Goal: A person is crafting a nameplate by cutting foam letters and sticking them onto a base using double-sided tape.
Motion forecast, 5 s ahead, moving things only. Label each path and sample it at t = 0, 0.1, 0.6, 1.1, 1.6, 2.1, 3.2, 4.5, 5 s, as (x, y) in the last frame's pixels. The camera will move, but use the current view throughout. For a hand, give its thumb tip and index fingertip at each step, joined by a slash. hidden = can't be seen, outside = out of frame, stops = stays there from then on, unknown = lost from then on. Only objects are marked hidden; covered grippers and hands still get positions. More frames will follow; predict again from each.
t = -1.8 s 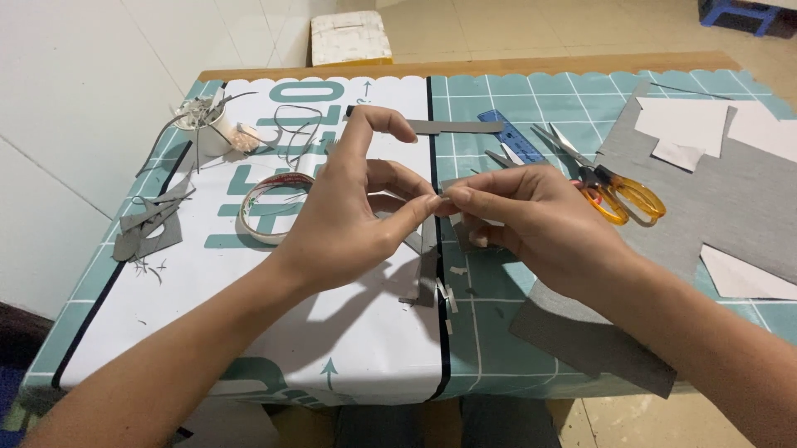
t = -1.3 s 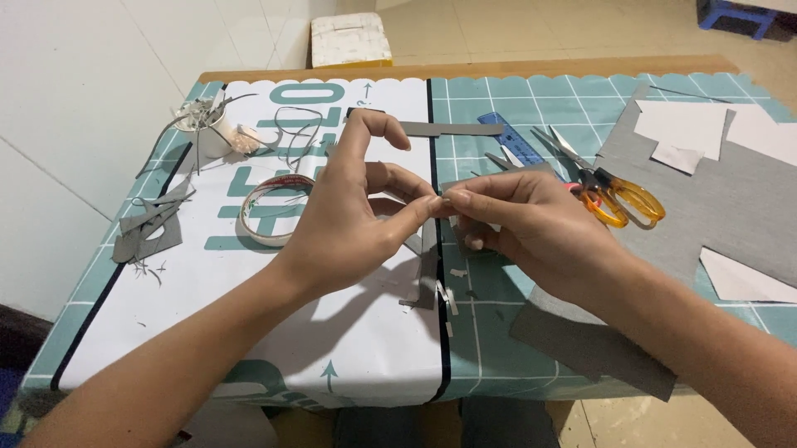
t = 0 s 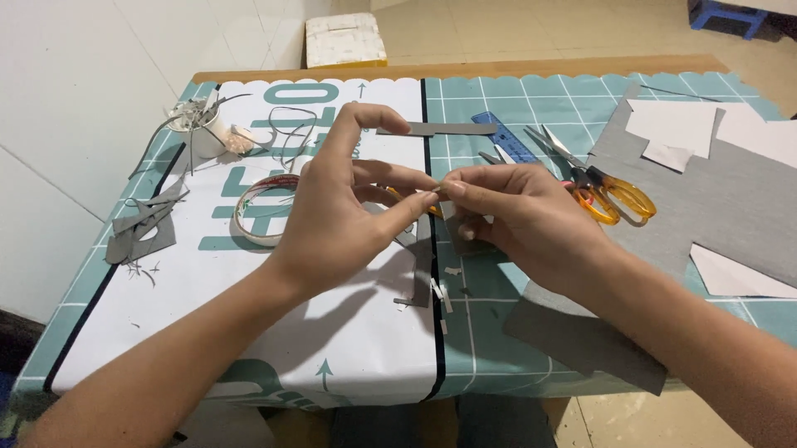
left hand: (437, 196)/(406, 138) (437, 195)/(401, 142) (420, 190)/(376, 152) (424, 196)/(387, 155) (421, 199)/(382, 158) (417, 195)/(374, 158) (433, 200)/(379, 166) stops

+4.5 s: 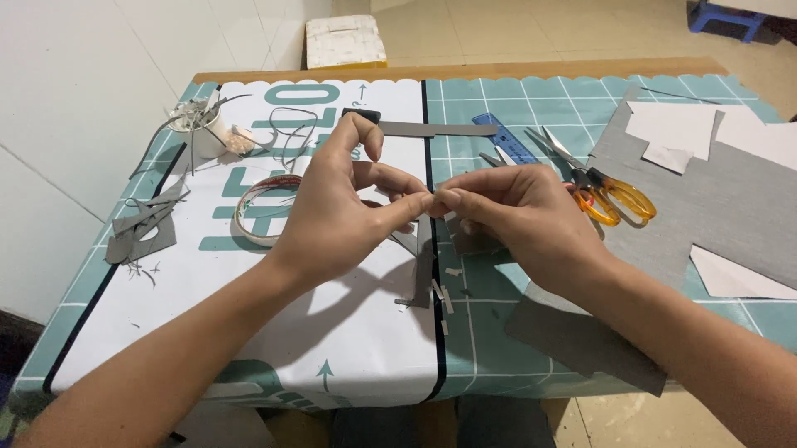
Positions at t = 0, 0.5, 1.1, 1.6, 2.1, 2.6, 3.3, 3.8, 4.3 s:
left hand: (432, 197)/(378, 164) (432, 197)/(377, 162) (434, 200)/(382, 165) (442, 195)/(403, 158) (439, 189)/(425, 196) (442, 197)/(448, 186) (439, 196)/(446, 190) (421, 199)/(431, 210) (437, 205)/(437, 181)
right hand: (439, 194)/(426, 204) (444, 193)/(429, 199) (444, 195)/(427, 208) (446, 186)/(432, 204) (460, 175)/(444, 189) (461, 187)/(449, 183) (457, 191)/(444, 185) (449, 184)/(439, 204) (455, 182)/(440, 191)

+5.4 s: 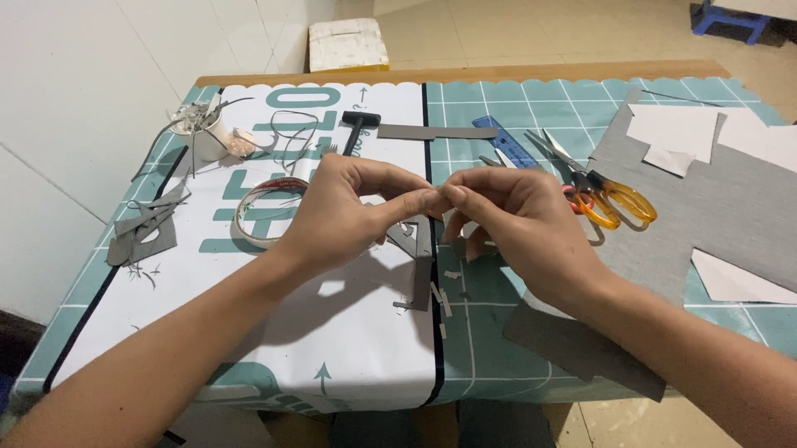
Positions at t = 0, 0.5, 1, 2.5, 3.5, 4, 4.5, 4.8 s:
gray nameplate base with letters: (471, 236) (471, 236) (471, 236) (471, 236) (471, 236) (471, 236) (511, 210) (518, 203)
small gray foam letter: (440, 189) (433, 189) (423, 183) (431, 200) (453, 166) (513, 163) (520, 166) (523, 162)
left hand: (440, 197)/(443, 200) (430, 189)/(431, 196) (426, 185)/(426, 196) (426, 206)/(422, 199) (426, 187)/(452, 164) (441, 226)/(453, 194) (464, 224)/(450, 180) (489, 213)/(461, 179)
right hand: (447, 190)/(430, 206) (442, 198)/(421, 186) (437, 218)/(427, 183) (431, 215)/(420, 210) (462, 168)/(456, 172) (515, 163)/(513, 175) (516, 166)/(512, 177) (524, 163)/(512, 173)

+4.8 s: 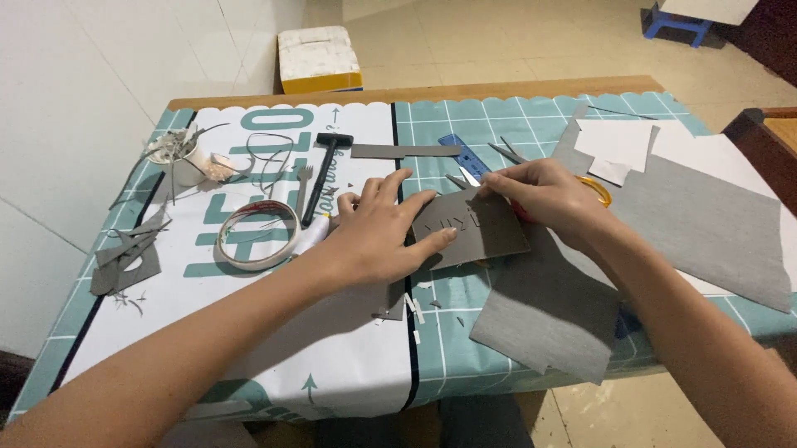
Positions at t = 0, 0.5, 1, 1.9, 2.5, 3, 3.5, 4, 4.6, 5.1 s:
gray nameplate base with letters: (473, 228) (470, 229) (460, 222) (455, 226) (454, 225) (451, 223) (455, 215) (461, 213) (469, 212) (468, 215)
small gray foam letter: (483, 180) (483, 183) (477, 191) (472, 196) (468, 195) (464, 194) (469, 189) (473, 187) hidden hidden
left hand: (454, 230)/(430, 197) (456, 222)/(426, 200) (441, 209)/(427, 189) (445, 215)/(441, 194) (448, 220)/(443, 200) (453, 219)/(448, 200) (459, 208)/(452, 190) (454, 208)/(448, 181) (450, 207)/(447, 181) (448, 205)/(446, 185)
right hand: (483, 183)/(475, 190) (484, 185)/(477, 188) (478, 194)/(473, 188) (477, 196)/(468, 185) (473, 194)/(464, 185) (471, 193)/(468, 186) (476, 193)/(472, 179) (477, 190)/(480, 169) (468, 195)/(466, 166) (508, 147)/(476, 162)

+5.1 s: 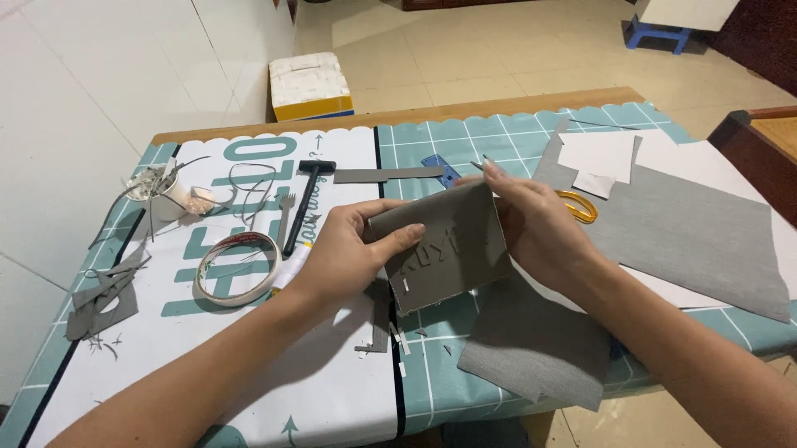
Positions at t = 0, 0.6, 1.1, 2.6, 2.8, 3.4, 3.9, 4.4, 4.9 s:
gray nameplate base with letters: (441, 245) (435, 252) (436, 251) (468, 196) (467, 199) (472, 198) (470, 206) (444, 233) (444, 233)
left hand: (427, 232)/(425, 210) (424, 234)/(423, 215) (421, 234)/(422, 212) (370, 233)/(384, 209) (369, 233)/(388, 209) (384, 258)/(405, 235) (393, 263)/(383, 253) (405, 250)/(378, 215) (411, 242)/(380, 218)
right hand: (485, 169)/(455, 184) (463, 219)/(449, 178) (464, 216)/(452, 183) (498, 164)/(499, 155) (493, 167)/(493, 160) (493, 167)/(494, 159) (493, 169)/(490, 167) (453, 215)/(447, 209) (435, 247)/(420, 241)

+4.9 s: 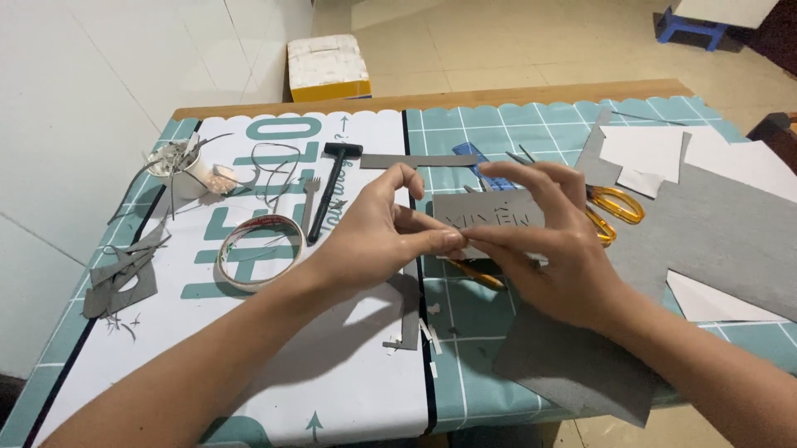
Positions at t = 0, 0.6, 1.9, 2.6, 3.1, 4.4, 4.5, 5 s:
short gray foam strip: (382, 273) (382, 273) (382, 273) (382, 273) (382, 273) (375, 237) (385, 231) (379, 175)
notched gray foam strip: (410, 307) (410, 307) (410, 307) (410, 307) (410, 307) (406, 260) stops
left hand: (455, 234)/(421, 206) (456, 227)/(419, 201) (450, 231)/(454, 200) (445, 221)/(436, 195) (432, 215)/(434, 188) (367, 236)/(376, 229) (360, 220)/(369, 206) (355, 190)/(356, 173)
right hand: (479, 241)/(464, 234) (472, 236)/(465, 234) (487, 215)/(488, 219) (517, 190)/(495, 191) (530, 203)/(516, 217) (459, 260)/(417, 259) (447, 272)/(419, 264) (430, 281)/(435, 268)

